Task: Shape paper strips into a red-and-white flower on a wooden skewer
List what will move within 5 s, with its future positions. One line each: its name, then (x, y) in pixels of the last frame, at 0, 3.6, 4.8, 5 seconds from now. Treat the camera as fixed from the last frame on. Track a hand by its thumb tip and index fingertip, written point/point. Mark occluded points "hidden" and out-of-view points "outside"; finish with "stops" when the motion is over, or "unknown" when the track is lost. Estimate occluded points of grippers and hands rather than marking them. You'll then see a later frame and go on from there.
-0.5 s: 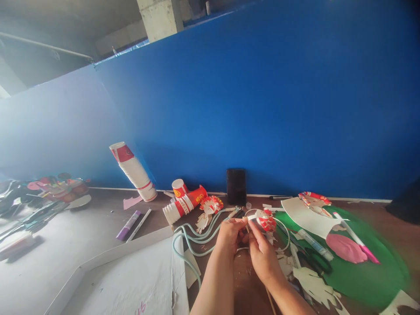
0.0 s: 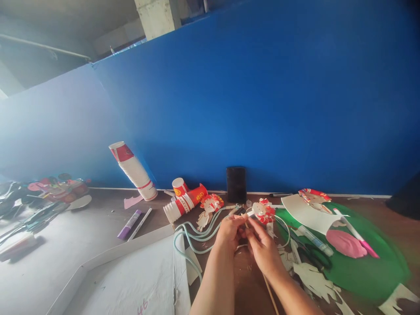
left hand: (249, 214)/(241, 220) (250, 217)/(248, 221) stops
right hand: (247, 229)/(245, 216) (249, 227)/(245, 217) (248, 228)/(245, 229) (248, 228)/(246, 232)

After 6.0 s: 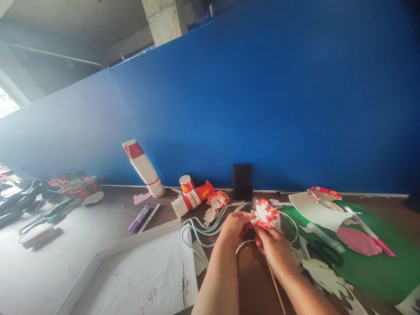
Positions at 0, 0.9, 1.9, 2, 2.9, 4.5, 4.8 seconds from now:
red-and-white paper flower: (264, 214) (255, 213) (259, 208) (259, 208) (259, 208) (244, 197) (248, 200)
wooden skewer: (271, 273) (273, 275) (272, 271) (273, 271) (275, 269) (272, 232) (257, 231)
left hand: (257, 213)/(254, 218) (257, 216)/(256, 218) (254, 216)/(249, 216) (254, 216)/(248, 216) (245, 202)/(249, 213) (245, 202)/(240, 206) (252, 205)/(247, 205)
right hand: (254, 224)/(254, 231) (254, 225)/(251, 226) (252, 224)/(250, 224) (252, 224)/(250, 224) (252, 224)/(250, 219) (278, 210)/(284, 200) (268, 208)/(268, 203)

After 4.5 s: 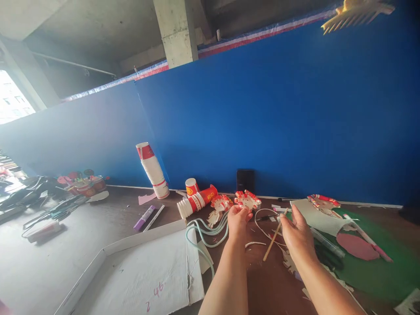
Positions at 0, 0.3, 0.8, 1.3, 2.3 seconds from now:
red-and-white paper flower: (247, 200) (252, 203) (263, 206) (268, 214) (268, 220)
wooden skewer: (274, 236) (260, 234) (236, 232) stops
left hand: (249, 205)/(244, 209) (256, 208)/(251, 208) (269, 214)/(264, 211) (265, 214)/(254, 205) (262, 216)/(262, 212)
right hand: (281, 214)/(286, 205) (271, 212)/(271, 207) (268, 213)/(269, 209) (272, 216)/(270, 212) (273, 222)/(269, 215)

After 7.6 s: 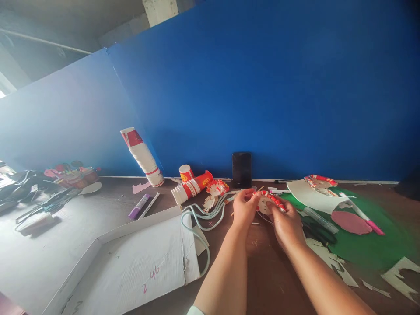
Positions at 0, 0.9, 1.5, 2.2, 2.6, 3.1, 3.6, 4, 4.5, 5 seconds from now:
left hand: (260, 192)/(255, 191) (265, 200)/(260, 199) (269, 202)/(260, 191) (261, 199)/(261, 196) (260, 195)/(257, 193) (265, 201)/(262, 201) (259, 201)/(260, 201) (261, 200)/(260, 202) (262, 201)/(260, 201) (263, 203)/(266, 196)
right hand: (269, 201)/(271, 196) (275, 200)/(281, 195) (275, 201)/(282, 195) (276, 202)/(280, 195) (274, 201)/(279, 195) (268, 201)/(273, 195) (264, 200)/(272, 186) (267, 200)/(269, 189) (268, 199)/(268, 190) (265, 200)/(266, 193)

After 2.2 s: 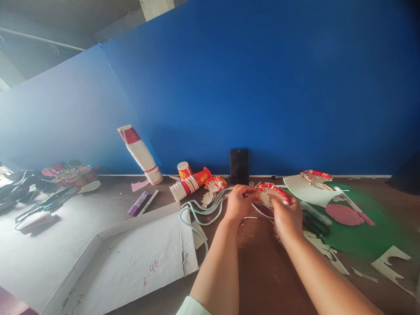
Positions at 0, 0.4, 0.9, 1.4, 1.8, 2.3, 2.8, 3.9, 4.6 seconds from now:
red-and-white paper flower: (272, 194) (271, 195) (266, 194) (261, 195) (260, 195) (259, 196) (258, 197) (256, 200) (255, 199)
right hand: (272, 196)/(277, 189) (271, 196)/(275, 190) (265, 195)/(269, 190) (260, 195)/(268, 181) (264, 194)/(266, 184) (264, 193)/(265, 185) (261, 195)/(263, 188) (263, 196)/(262, 192) (260, 196)/(260, 192)

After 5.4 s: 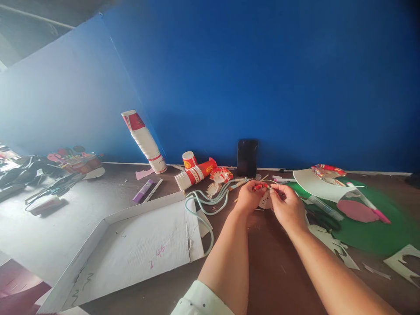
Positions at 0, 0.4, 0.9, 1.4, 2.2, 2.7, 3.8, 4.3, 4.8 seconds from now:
left hand: (266, 189)/(267, 186) (266, 191)/(269, 186) (267, 192)/(270, 186) (259, 188)/(259, 181) (268, 190)/(269, 182) (266, 189)/(269, 184) (265, 189)/(268, 183) (270, 183)/(257, 177) (265, 187)/(264, 186)

